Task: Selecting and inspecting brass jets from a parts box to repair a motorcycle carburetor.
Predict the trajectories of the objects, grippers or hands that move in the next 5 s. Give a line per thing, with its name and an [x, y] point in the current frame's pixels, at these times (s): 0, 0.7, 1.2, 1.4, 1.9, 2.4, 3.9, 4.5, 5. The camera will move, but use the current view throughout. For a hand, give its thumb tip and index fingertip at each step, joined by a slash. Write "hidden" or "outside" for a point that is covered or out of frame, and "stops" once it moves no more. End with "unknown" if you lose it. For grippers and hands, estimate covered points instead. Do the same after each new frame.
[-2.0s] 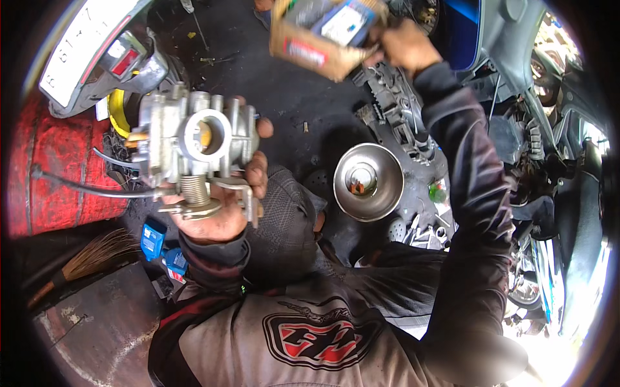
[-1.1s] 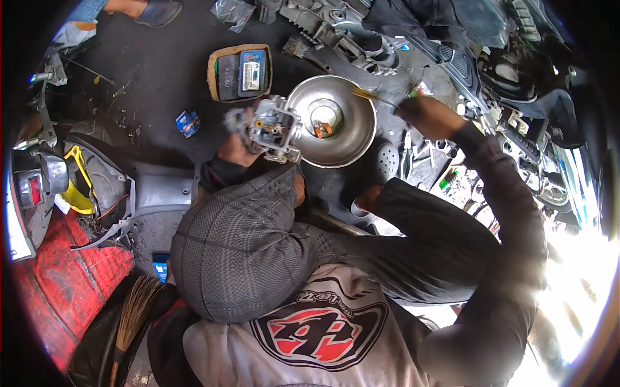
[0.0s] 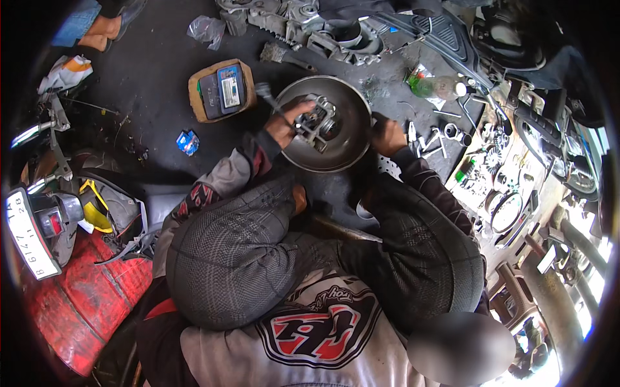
metal carburetor: [316, 121] [341, 115] [350, 115] [354, 115] [352, 121] stops
plastic parts case with blue label: [230, 88] [230, 88] [230, 88] [230, 88] [230, 88] [240, 78] [225, 115] [274, 70] [271, 69]
clear compartment case of brass jets: hidden hidden hidden hidden hidden hidden [220, 83] [241, 79] [220, 86]
left hand: [307, 103]/[316, 105] [337, 102]/[335, 103] [350, 107]/[345, 107] [356, 109]/[350, 108] [336, 121]/[336, 112] [257, 89]/[224, 73] [197, 110]/[212, 97] [244, 88]/[233, 82] [226, 101]/[214, 92]
right hand: [366, 126]/[370, 113] [381, 133]/[386, 127] [389, 138]/[392, 133] [417, 156]/[416, 152] [518, 264]/[500, 240] [339, 126]/[346, 110] [235, 136]/[243, 100] [277, 88]/[297, 67] [277, 91]/[292, 61]

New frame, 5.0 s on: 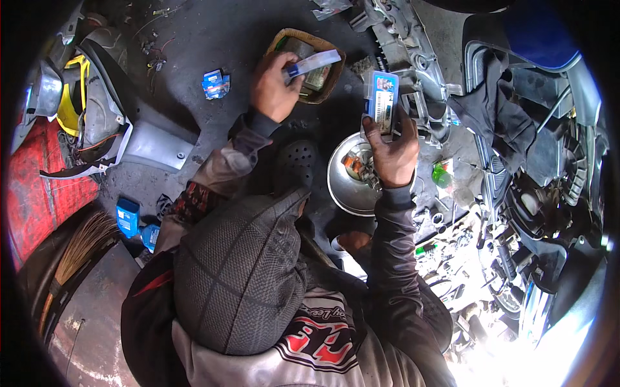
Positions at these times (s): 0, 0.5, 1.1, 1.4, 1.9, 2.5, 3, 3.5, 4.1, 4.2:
plastic parts case with blue label: [382, 103] [351, 90] [300, 83] [303, 84] [304, 76] [305, 66] stops
clear compartment case of brass jets: [312, 64] [273, 72] [281, 50] [281, 51] [294, 66] [385, 108] [541, 358] [503, 360] [488, 336] [486, 331]
left hand: [297, 78]/[295, 61] [256, 85]/[255, 82] [264, 66]/[255, 43] [261, 65]/[255, 44] [273, 77]/[271, 50] [351, 66]/[389, 52] unknown
right hand: [367, 121]/[396, 106] [342, 112]/[371, 86] [309, 84]/[302, 59] [318, 81]/[304, 57] [318, 71]/[311, 51] [383, 162]/[414, 87] unknown

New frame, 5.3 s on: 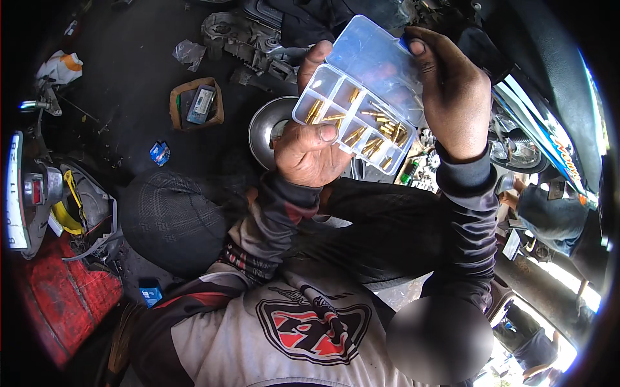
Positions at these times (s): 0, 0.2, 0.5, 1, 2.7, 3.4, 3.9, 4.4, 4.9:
clear compartment case of brass jets: [356, 116] [355, 115] [352, 116] [348, 112] [362, 113] [409, 145] [390, 129] [373, 129] [377, 130]
small brass jet: hidden hidden hidden hidden hidden hidden hidden [420, 127] [445, 116]
right hand: [415, 48]/[413, 31] [413, 54]/[413, 30] [426, 66]/[428, 33] [387, 121]/[371, 89] [387, 143]/[382, 118] [409, 150]/[410, 139] [418, 123]/[420, 113] [429, 134]/[424, 114] [443, 133]/[442, 91]

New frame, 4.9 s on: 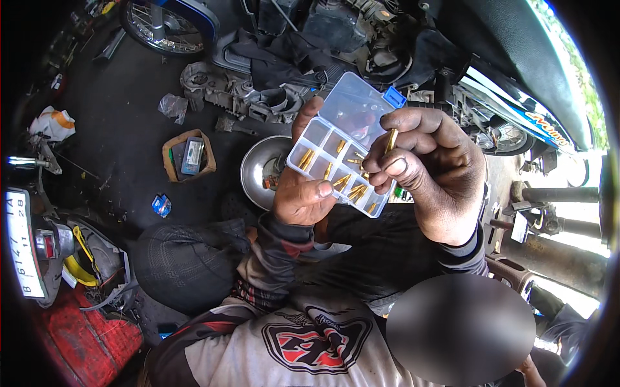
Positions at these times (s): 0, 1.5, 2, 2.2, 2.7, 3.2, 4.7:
clear compartment case of brass jets: [344, 163] [345, 163] [344, 169] [342, 168] [342, 172] [345, 178] [354, 180]
small brass jet: [391, 140] [399, 142] [390, 141] [372, 150] hidden hidden hidden
left hand: [325, 189]/[316, 99] [324, 190]/[314, 97] [329, 194]/[320, 98] [330, 198]/[320, 98] [325, 201]/[317, 98] [323, 206]/[318, 96] [219, 134]/[264, 89]
right hand: [389, 159]/[387, 116] [393, 158]/[395, 125] [394, 154]/[393, 130] [379, 159]/[381, 138] [381, 151]/[381, 136] [451, 119]/[457, 93] [358, 136]/[359, 101]

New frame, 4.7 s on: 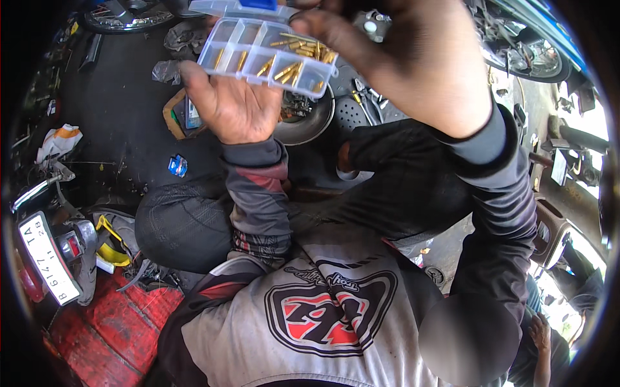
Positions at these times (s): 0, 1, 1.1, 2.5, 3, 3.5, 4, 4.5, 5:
plastic parts case with blue label: [193, 113] [193, 113] [193, 113] [193, 113] [190, 110] [181, 108] [157, 91] outside [344, 11]
clear compartment case of brass jets: [269, 53] [383, 104] [406, 104] [213, 151] [206, 150] stops
left hand: [173, 76]/[217, 16] [190, 68]/[180, 20] [186, 71]/[189, 25] [213, 158]/[213, 160] [201, 120]/[184, 112] [195, 111]/[183, 98] [192, 58]/[244, 20] unknown
right hand: [320, 19]/outside [301, 60]/outside [303, 65]/outside [290, 76]/[273, 27] [281, 78]/[263, 35] [281, 74]/[270, 33] [247, 77]/[195, 19] unknown

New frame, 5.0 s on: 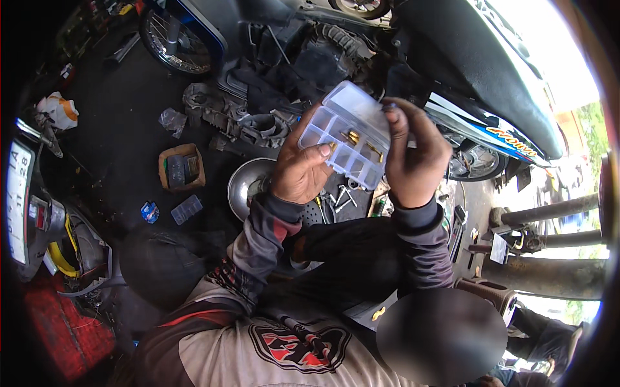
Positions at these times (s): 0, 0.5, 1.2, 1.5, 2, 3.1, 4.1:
plastic parts case with blue label: [344, 143] [337, 171] [322, 177] [299, 169] [296, 167] [306, 168] [309, 159]
left hand: [326, 148]/[328, 97] [306, 183]/[324, 103] [292, 179]/[319, 101] [265, 163]/[300, 93] [256, 182]/[302, 88] [274, 168]/[309, 98] [278, 164]/[297, 83]
right hand: [393, 110]/[390, 103] [408, 107]/[404, 94] [378, 128]/[405, 90] [355, 161]/[372, 108] [353, 171]/[369, 110] [348, 174]/[357, 91] [354, 174]/[366, 91]

